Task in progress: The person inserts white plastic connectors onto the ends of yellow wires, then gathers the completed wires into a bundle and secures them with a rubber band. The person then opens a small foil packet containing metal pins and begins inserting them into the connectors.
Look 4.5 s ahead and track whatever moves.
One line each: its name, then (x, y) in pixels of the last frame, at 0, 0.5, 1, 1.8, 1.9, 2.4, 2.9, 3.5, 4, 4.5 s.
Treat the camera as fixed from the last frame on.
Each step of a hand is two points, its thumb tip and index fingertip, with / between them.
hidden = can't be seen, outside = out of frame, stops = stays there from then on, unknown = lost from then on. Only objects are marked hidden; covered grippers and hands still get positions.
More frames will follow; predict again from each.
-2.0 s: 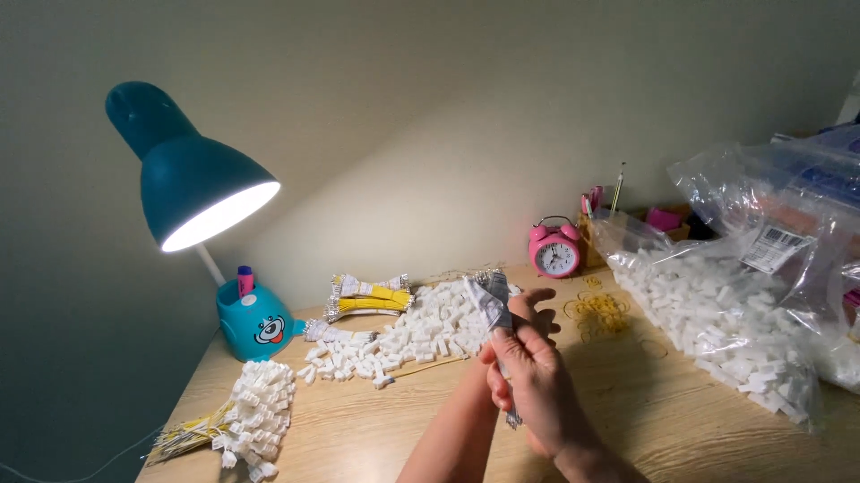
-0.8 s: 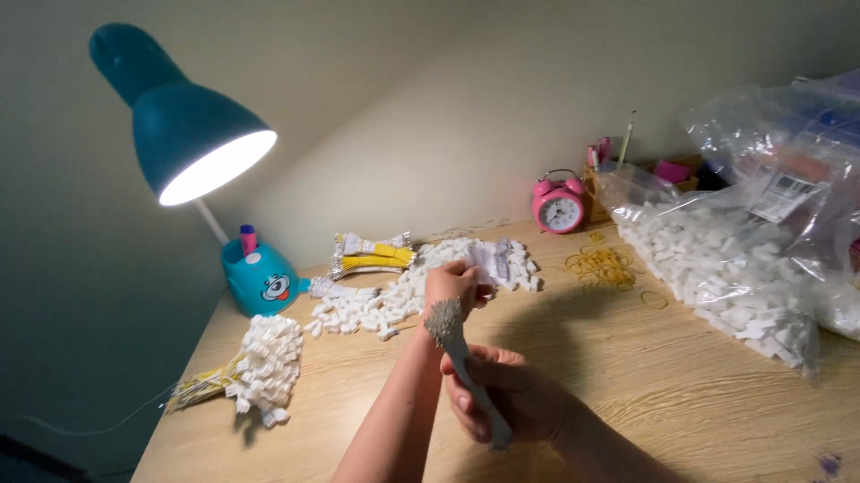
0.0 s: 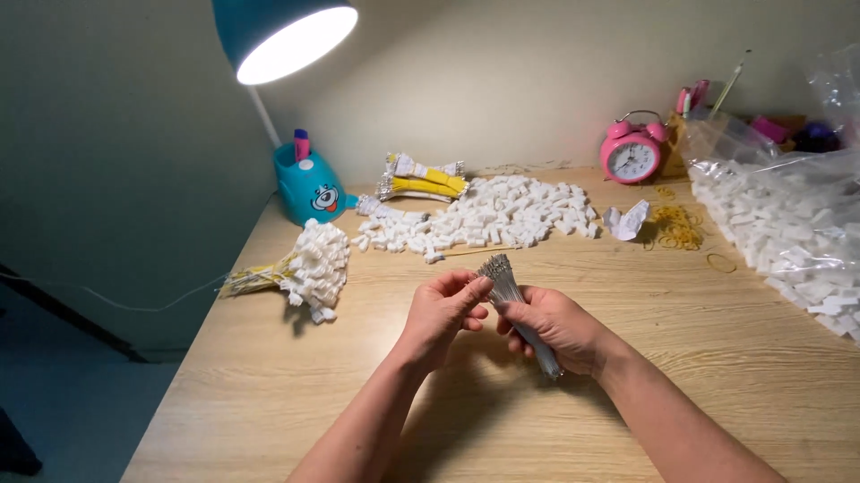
bundle of white wires with metal tips: (523, 318) (516, 313) (518, 309) (533, 298) (538, 294) (551, 290) (568, 275) (566, 277) (540, 286) (495, 255)
yellow wire with white connector: (470, 251) (470, 251) (470, 251) (470, 251) (475, 256) (473, 263) (468, 270) stops
left hand: (489, 278)/(484, 280) (468, 295)/(468, 297) (463, 293)/(468, 293) (412, 249)/(418, 242) (429, 249)/(430, 239) (437, 269)/(435, 263) (494, 247)/(495, 234) (489, 239)/(492, 235) (399, 271)/(410, 256) (415, 266)/(422, 255)
right hand: (493, 306)/(502, 316) (484, 300)/(498, 307) (484, 298)/(498, 308) (504, 279)/(515, 290) (512, 271)/(518, 284) (537, 266)/(527, 275) (561, 251)/(548, 254) (554, 253)/(540, 254) (512, 273)/(518, 280) (467, 248)/(475, 256)

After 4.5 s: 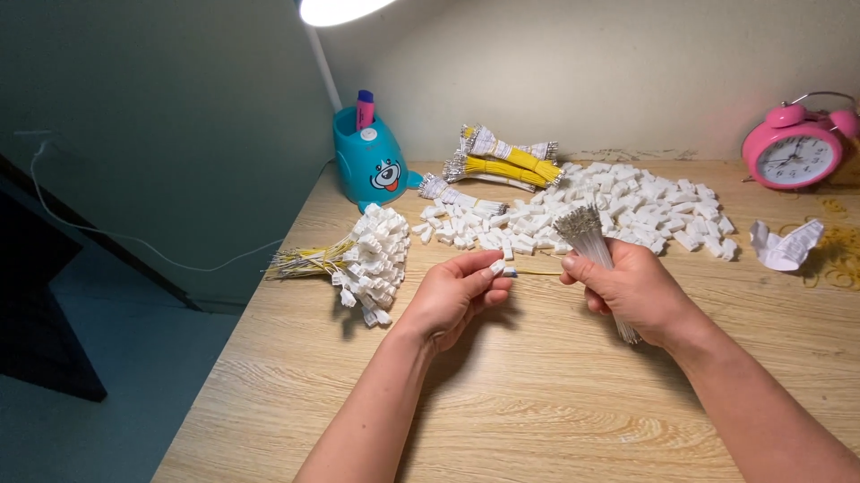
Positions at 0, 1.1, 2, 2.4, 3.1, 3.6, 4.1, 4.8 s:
bundle of white wires with metal tips: (602, 274) (581, 268) (600, 270) (621, 253) (601, 293) (597, 289) (592, 276) (579, 281)
yellow wire with white connector: (543, 274) (548, 280) (559, 293) (559, 279) (550, 271) (551, 274) (552, 275) (541, 278)
white plastic connector: (497, 267) (501, 281) (515, 291) (507, 280) (513, 278) (517, 281) (518, 281) (525, 283)
left hand: (492, 273)/(499, 257) (492, 279)/(502, 269) (515, 284)/(519, 284) (503, 278)/(507, 273) (508, 273)/(508, 269) (513, 278)/(513, 271) (513, 277)/(514, 269) (524, 278)/(522, 273)
right hand: (564, 259)/(572, 270) (568, 283)/(565, 272) (577, 292)/(572, 290) (586, 256)/(617, 265) (546, 286)/(568, 296) (549, 284)/(561, 288) (554, 288)/(560, 285) (547, 291)/(551, 288)

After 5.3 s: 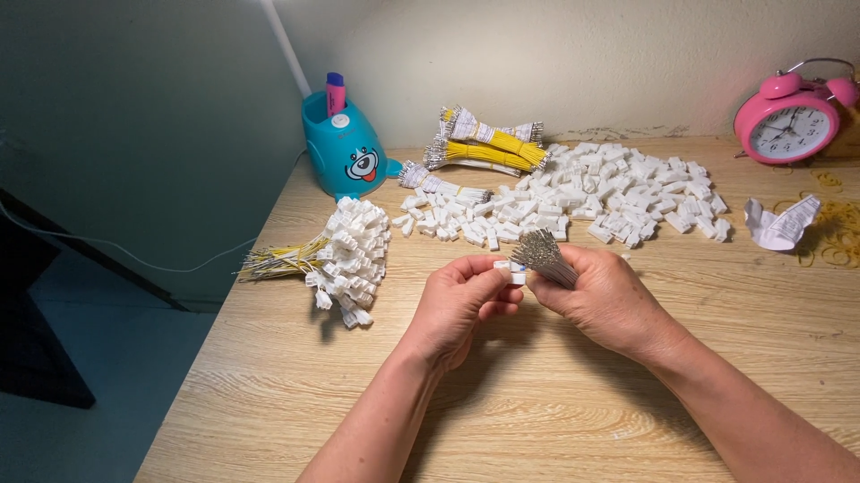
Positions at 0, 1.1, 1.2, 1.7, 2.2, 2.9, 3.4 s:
bundle of white wires with metal tips: (562, 272) (585, 284) (595, 288) (689, 332) (679, 336) (676, 337) (670, 344)
yellow wire with white connector: (521, 267) (535, 273) (539, 276) (554, 276) stops
white plastic connector: (516, 278) (509, 281) (519, 288) (600, 316) (589, 321) (588, 316) (585, 312)
left hand: (514, 271)/(512, 263) (493, 275)/(496, 267) (494, 274)/(494, 267) (485, 280)/(474, 257) (495, 256)/(502, 246) (510, 239)/(504, 234) (528, 230)/(527, 240)
right hand: (532, 288)/(532, 277) (540, 273)/(554, 277) (548, 280)/(563, 288) (641, 309)/(656, 326) (627, 313)/(641, 323) (627, 314)/(639, 323) (621, 322)/(634, 332)

